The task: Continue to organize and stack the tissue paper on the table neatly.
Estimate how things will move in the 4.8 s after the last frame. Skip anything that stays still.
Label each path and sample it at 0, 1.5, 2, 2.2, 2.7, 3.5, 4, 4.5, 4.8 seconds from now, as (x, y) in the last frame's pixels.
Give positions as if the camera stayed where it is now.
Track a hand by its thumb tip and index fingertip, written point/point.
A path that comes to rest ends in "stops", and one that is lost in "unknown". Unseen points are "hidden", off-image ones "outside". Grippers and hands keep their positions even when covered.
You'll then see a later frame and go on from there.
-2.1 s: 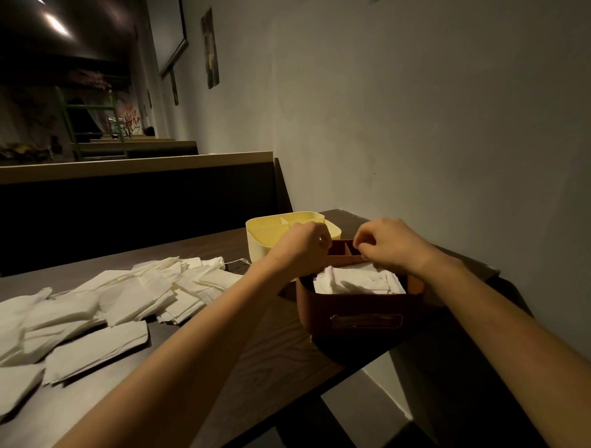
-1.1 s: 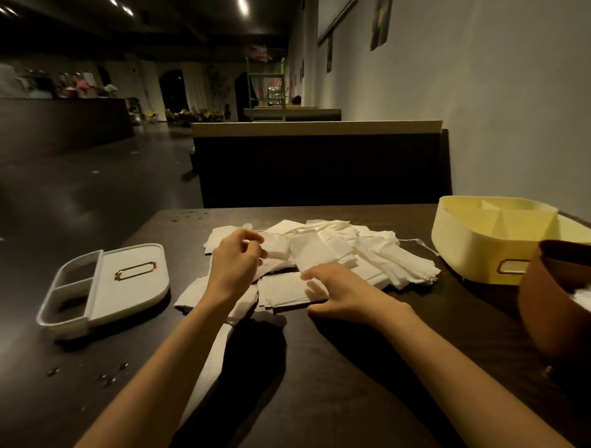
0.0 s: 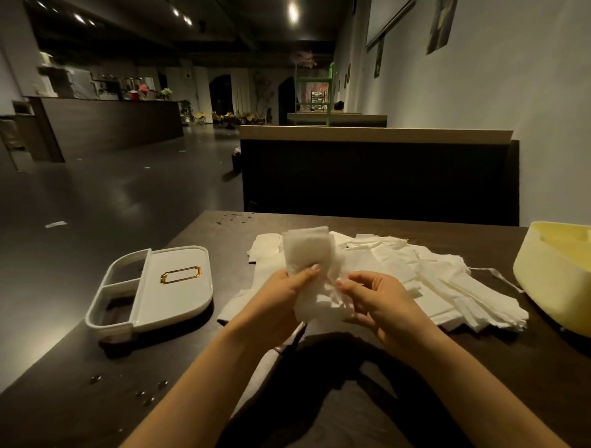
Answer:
white tissue stack: (312, 272) (288, 272) (310, 287) (310, 289) (307, 291) (305, 290) (306, 295) (328, 318) (327, 311)
small bunch of folded white tissues: (370, 270) (370, 270) (370, 270) (370, 270) (370, 270) (375, 267) (358, 287) (348, 302) (343, 288)
left hand: (319, 268)/(330, 272) (268, 258)/(277, 258) (280, 250)/(316, 257) (307, 255)/(326, 269) (311, 282)/(316, 272) (297, 263)/(311, 266) (319, 272)/(336, 276) (343, 282)/(351, 286) (320, 268)/(341, 279)
right hand: (335, 278)/(327, 278) (336, 280)/(330, 274) (322, 273)/(322, 262) (317, 284)/(313, 265) (382, 293)/(366, 263) (388, 252)/(385, 259) (366, 251)/(358, 259) (341, 262)/(336, 266) (345, 271)/(349, 253)

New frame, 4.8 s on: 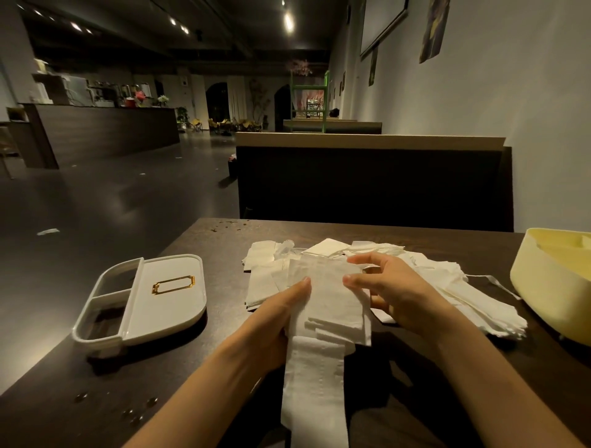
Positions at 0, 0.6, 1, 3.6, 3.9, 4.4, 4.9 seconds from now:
white tissue stack: (320, 321) (317, 319) (318, 321) (308, 291) (312, 299) (313, 290) (295, 290)
small bunch of folded white tissues: (337, 297) (353, 261) (350, 266) (358, 264) (361, 263) (382, 252) (340, 318)
left hand: (314, 277)/(335, 289) (313, 283)/(332, 288) (318, 293)/(330, 293) (310, 285)/(319, 268) (319, 288)/(322, 271) (317, 307)/(318, 272) (299, 269)/(313, 280)
right hand: (339, 280)/(343, 261) (367, 245)/(358, 237) (359, 255)/(355, 237) (347, 260)/(326, 258) (348, 257)/(329, 252) (385, 238)/(340, 226) (321, 282)/(308, 283)

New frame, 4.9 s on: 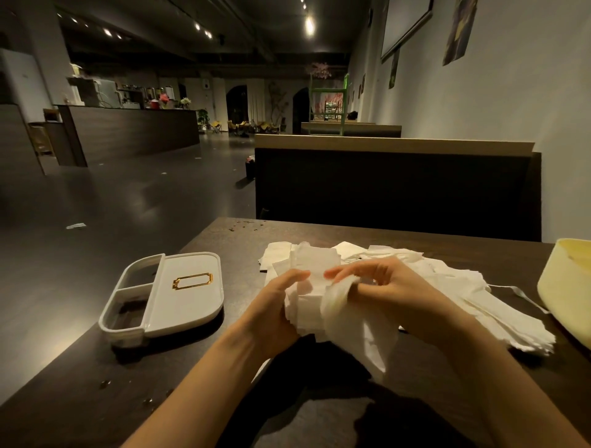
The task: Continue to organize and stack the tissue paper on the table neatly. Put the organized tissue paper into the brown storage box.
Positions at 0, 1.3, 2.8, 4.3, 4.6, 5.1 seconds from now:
white tissue stack: (312, 294) (335, 306) (448, 387) (446, 398) (458, 399) (549, 366)
left hand: (317, 273)/(329, 284) (322, 264)/(342, 277) (439, 325)/(418, 345) (415, 309)/(421, 344) (457, 402)/(457, 364) (524, 335)/(514, 340)
right hand: (339, 287)/(325, 287) (349, 283)/(348, 259) (466, 323)/(461, 325) (503, 323)/(484, 362) (509, 312)/(501, 360) (575, 346)/(567, 344)

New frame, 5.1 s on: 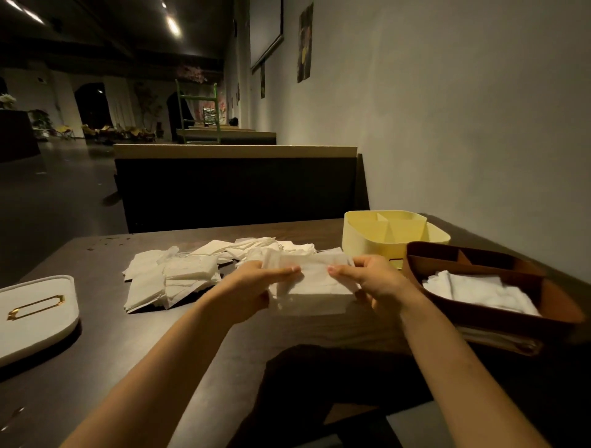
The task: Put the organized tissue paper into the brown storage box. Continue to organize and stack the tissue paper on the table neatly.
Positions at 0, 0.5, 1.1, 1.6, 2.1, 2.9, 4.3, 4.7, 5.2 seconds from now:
white tissue stack: (312, 284) (480, 253) (496, 285) (489, 294) (493, 291) (492, 283) hidden hidden hidden
loose white tissue stack: (259, 274) (259, 274) (259, 274) (259, 274) (259, 274) (259, 274) (259, 252) (262, 270) (269, 266)
left hand: (300, 270)/(301, 275) (455, 254)/(439, 252) (463, 275)/(440, 243) (478, 276)/(476, 272) (472, 269)/(471, 267) (288, 238)/(291, 240) (259, 247)/(276, 250) (262, 268)/(268, 260) (270, 288)/(273, 272)
right hand: (325, 269)/(328, 270) (502, 249)/(502, 251) (512, 286)/(531, 288) (500, 285)/(482, 279) (514, 272)/(498, 272) (328, 262)/(325, 249) (268, 249)/(264, 238) (270, 245)/(265, 249) (288, 236)/(282, 233)

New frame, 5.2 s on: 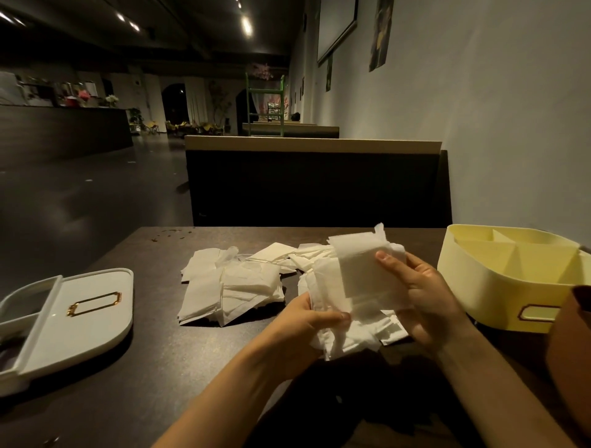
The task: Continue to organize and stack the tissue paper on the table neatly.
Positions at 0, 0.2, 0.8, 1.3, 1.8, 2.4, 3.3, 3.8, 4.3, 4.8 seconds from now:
loose white tissue stack: (351, 296) (340, 308) (340, 304) (329, 306) (340, 310) (306, 293) (304, 298) (302, 303) (298, 303) (295, 298)
fanned bunch of white tissues: hidden hidden hidden hidden hidden (369, 309) (392, 291) (383, 311) (377, 326) (395, 309)
left hand: (350, 325)/(354, 302) (347, 312)/(351, 297) (335, 275)/(344, 290) (326, 314)/(330, 305) (336, 285)/(351, 293) (303, 281)/(300, 278) (300, 293)/(298, 287) (298, 291)/(302, 291) (292, 287)/(298, 286) (284, 302)/(291, 296)
right hand: (380, 256)/(367, 249) (393, 249)/(381, 237) (346, 279)/(338, 289) (380, 256)/(359, 257) (345, 279)/(340, 283) (377, 297)/(395, 313) (401, 275)/(398, 280) (391, 294)/(384, 292) (376, 323)/(391, 310) (400, 302)/(400, 295)

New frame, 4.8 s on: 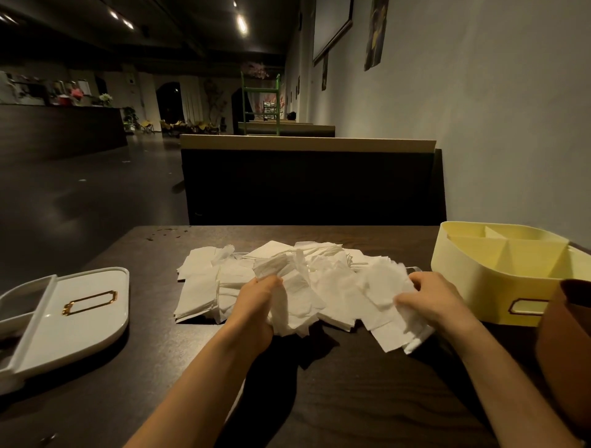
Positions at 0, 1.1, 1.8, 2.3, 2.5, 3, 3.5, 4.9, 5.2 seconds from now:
loose white tissue stack: (291, 296) (274, 283) (285, 291) (325, 310) (328, 311) (303, 296) (302, 295) (335, 299) (336, 307)
fanned bunch of white tissues: (390, 305) (403, 323) (403, 323) (403, 323) (403, 323) (399, 313) (386, 320) (343, 285) (340, 279)
left hand: (281, 300)/(287, 293) (266, 278)/(265, 274) (276, 273)/(281, 273) (318, 268)/(329, 291) (339, 285)/(341, 290) (311, 284)/(307, 284) (310, 284)/(305, 284) (321, 267)/(348, 286) (326, 289)/(341, 287)
right hand: (395, 299)/(395, 292) (351, 281)/(347, 285) (361, 279)/(358, 267) (340, 292)/(339, 273) (335, 289)/(336, 270) (405, 282)/(422, 284) (375, 317)/(385, 304) (355, 260)/(350, 264) (374, 248)/(367, 251)

